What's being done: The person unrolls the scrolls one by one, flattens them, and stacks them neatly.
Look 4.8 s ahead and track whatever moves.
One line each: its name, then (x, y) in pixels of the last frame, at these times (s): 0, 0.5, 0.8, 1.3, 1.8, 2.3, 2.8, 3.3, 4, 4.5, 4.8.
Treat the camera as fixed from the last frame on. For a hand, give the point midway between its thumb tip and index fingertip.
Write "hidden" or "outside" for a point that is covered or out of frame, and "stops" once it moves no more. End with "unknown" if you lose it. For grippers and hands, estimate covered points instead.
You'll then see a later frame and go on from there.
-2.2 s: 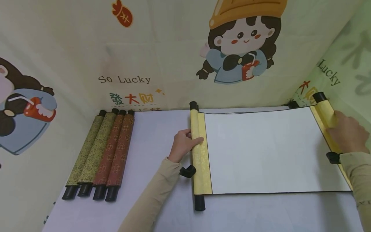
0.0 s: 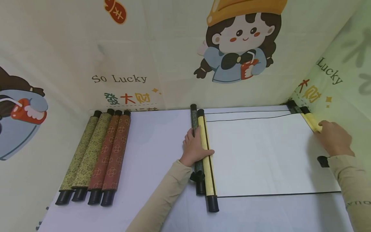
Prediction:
left hand: (206, 138) (204, 139) (203, 138) (199, 136) (193, 137) (182, 139) (171, 140) (161, 140) (143, 143) (129, 141) (122, 140)
right hand: (326, 131) (321, 128) (314, 126) (299, 124) (280, 123) (257, 124) (237, 126) (218, 127) (186, 134) (161, 139) (145, 142)

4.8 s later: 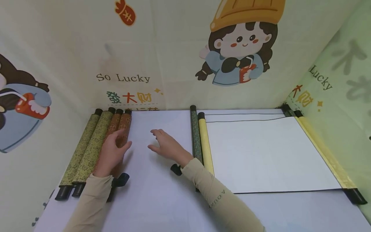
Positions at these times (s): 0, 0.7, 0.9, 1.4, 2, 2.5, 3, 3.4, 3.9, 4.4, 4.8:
red patterned scroll: (117, 130) (117, 130) (117, 130) (117, 130) (114, 151) (113, 151) (113, 151) (115, 149) (120, 146) (128, 143) (133, 144)
left hand: (125, 137) (113, 135) (109, 135) (107, 138) (107, 143) (107, 145) (106, 146) (107, 144) (110, 142) (118, 140) (122, 140)
right hand: (147, 140) (121, 145) (118, 146) (116, 147) (116, 148) (115, 149) (116, 149) (119, 146) (124, 144) (132, 141) (137, 142)

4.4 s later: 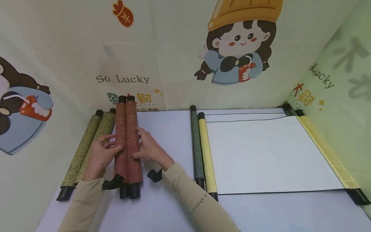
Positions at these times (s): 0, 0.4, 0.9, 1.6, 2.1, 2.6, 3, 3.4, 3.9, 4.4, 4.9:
red patterned scroll: (127, 144) (132, 144) (136, 144) (148, 143) (155, 144) (161, 144) (167, 146) (174, 147) (178, 147) (180, 147) (181, 146)
left hand: (117, 141) (121, 140) (126, 141) (138, 141) (147, 141) (154, 141) (161, 143) (168, 144) (173, 145) (174, 144) (171, 144)
right hand: (132, 142) (136, 142) (141, 142) (151, 142) (159, 142) (165, 143) (170, 145) (177, 147) (181, 146) (187, 145) (191, 144)

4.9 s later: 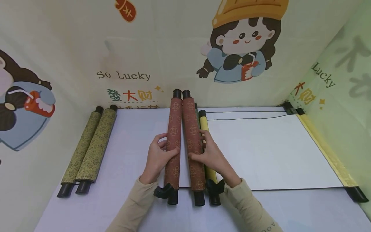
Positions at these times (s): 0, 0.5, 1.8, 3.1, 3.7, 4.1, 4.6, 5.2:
red patterned scroll: (184, 144) (185, 145) (186, 148) (186, 147) (187, 148) (188, 149) stops
left hand: (173, 142) (169, 142) (168, 143) (161, 143) (159, 143) (156, 143) (153, 144) (150, 144)
right hand: (193, 142) (198, 143) (202, 145) (211, 138) (216, 138) (220, 136) (224, 134) (228, 133)

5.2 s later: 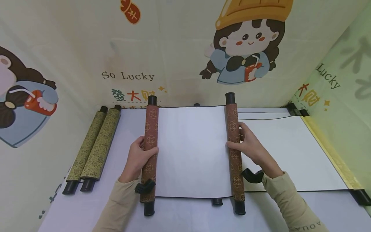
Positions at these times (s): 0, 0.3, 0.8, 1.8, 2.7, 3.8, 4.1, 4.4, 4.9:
left hand: (153, 143) (152, 144) (151, 144) (145, 143) (139, 143) (131, 143) (125, 143) stops
right hand: (231, 133) (232, 133) (235, 134) (243, 134) (251, 133) (259, 132) (264, 131) (269, 129) (271, 129)

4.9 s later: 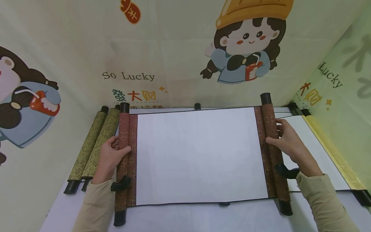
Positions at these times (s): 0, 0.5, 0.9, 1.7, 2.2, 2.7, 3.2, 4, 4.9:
red patterned scroll: (199, 155) (199, 155) (200, 155) (207, 157) (216, 156) (232, 155) (246, 153) (257, 155) (258, 157)
left hand: (123, 142) (123, 142) (122, 141) (129, 142) (138, 140) (157, 137) (173, 136) (188, 138) (190, 140)
right hand: (272, 128) (273, 128) (274, 127) (281, 128) (291, 128) (308, 126) (323, 124) unknown

